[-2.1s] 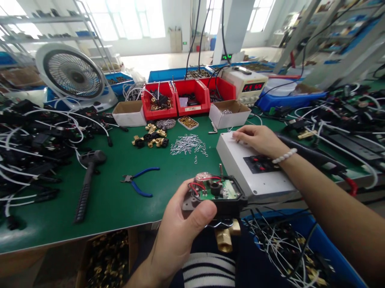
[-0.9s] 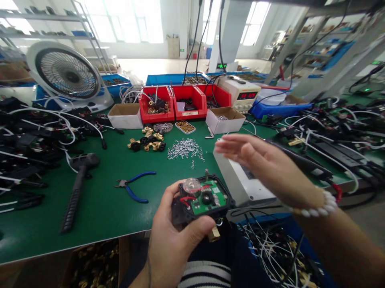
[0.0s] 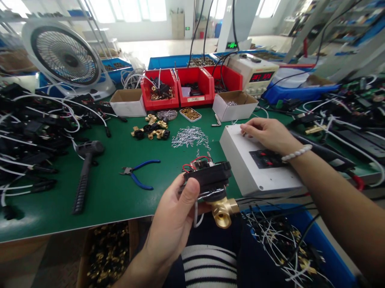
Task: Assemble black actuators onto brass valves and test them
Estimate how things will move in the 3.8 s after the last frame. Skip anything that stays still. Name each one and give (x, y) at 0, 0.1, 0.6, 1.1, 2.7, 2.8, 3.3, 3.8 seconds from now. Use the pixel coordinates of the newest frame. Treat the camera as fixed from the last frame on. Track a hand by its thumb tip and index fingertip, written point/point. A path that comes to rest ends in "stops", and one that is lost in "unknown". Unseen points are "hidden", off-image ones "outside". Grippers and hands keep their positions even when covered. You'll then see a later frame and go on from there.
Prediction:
black actuator with brass valve attached: (209, 184) (209, 184) (208, 183) (206, 182) (210, 195) (210, 192) (201, 181) (203, 180)
left hand: (195, 173)/(207, 170) (195, 173)/(206, 170) (194, 172)/(206, 167) (193, 173)/(199, 164) (200, 189)/(201, 167) (198, 181)/(201, 166) (182, 173)/(206, 172) (181, 171)/(207, 171)
right hand: (240, 126)/(242, 135) (240, 126)/(242, 135) (239, 125)/(243, 135) (241, 117)/(245, 135) (242, 126)/(243, 134) stops

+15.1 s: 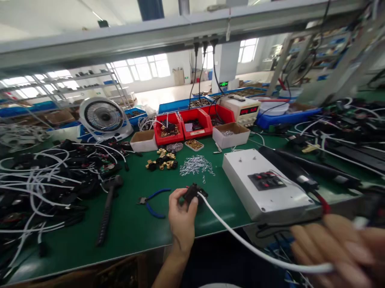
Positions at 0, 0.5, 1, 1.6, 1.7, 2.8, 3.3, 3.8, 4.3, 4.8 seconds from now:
black actuator with white cable: (192, 194) (201, 196) (211, 208) (208, 211) (208, 211) (208, 211) (205, 213) (201, 214) (217, 229) (213, 231)
white test cable with black connector: hidden hidden hidden (283, 222) (297, 221) (335, 212) hidden hidden hidden hidden
left hand: (191, 195)/(185, 191) (189, 223)/(189, 209) (218, 217)/(229, 216) (242, 236)/(241, 232) (240, 238)/(243, 231) (251, 250)/(252, 238) unknown
right hand: (334, 223)/(312, 258) (216, 269)/outside (271, 237)/(271, 236) (248, 233)/(249, 237) (252, 234)/(253, 238) (278, 235)/(272, 234) unknown

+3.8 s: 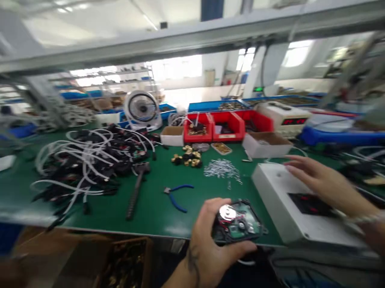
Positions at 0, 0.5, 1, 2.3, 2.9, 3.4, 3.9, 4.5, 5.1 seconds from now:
black actuator with white cable: (237, 222) (261, 244) (259, 244) (224, 215) (228, 210) (228, 210) (228, 210) (234, 215) (221, 202)
brass valve with black collar: hidden hidden hidden (188, 162) (193, 168) (257, 232) (249, 238) (269, 245) (264, 237)
left hand: (260, 249)/(233, 204) (279, 280)/(250, 215) (275, 282)/(242, 211) (195, 167)/(195, 164) (197, 172)/(194, 167) (277, 251)/(258, 220) (272, 254)/(249, 220) (222, 202)/(222, 206) (225, 204)/(221, 192)
right hand: (282, 166)/(281, 168) (282, 172)/(281, 179) (285, 179)/(290, 183) (227, 216)/(226, 202) (240, 230)/(230, 212) (263, 234)/(251, 217) (268, 247)/(245, 220) (271, 250)/(258, 227) (278, 249)/(259, 221)

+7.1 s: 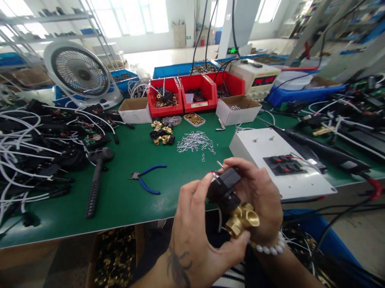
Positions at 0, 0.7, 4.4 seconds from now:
black actuator with white cable: (224, 186) (207, 185) hidden
brass valve with black collar: (241, 218) (225, 216) hidden
left hand: (236, 224)/(214, 176) (218, 216)/(199, 176) unknown
right hand: (259, 164)/(228, 161) (252, 136)/(256, 133) (196, 138)/(197, 139)

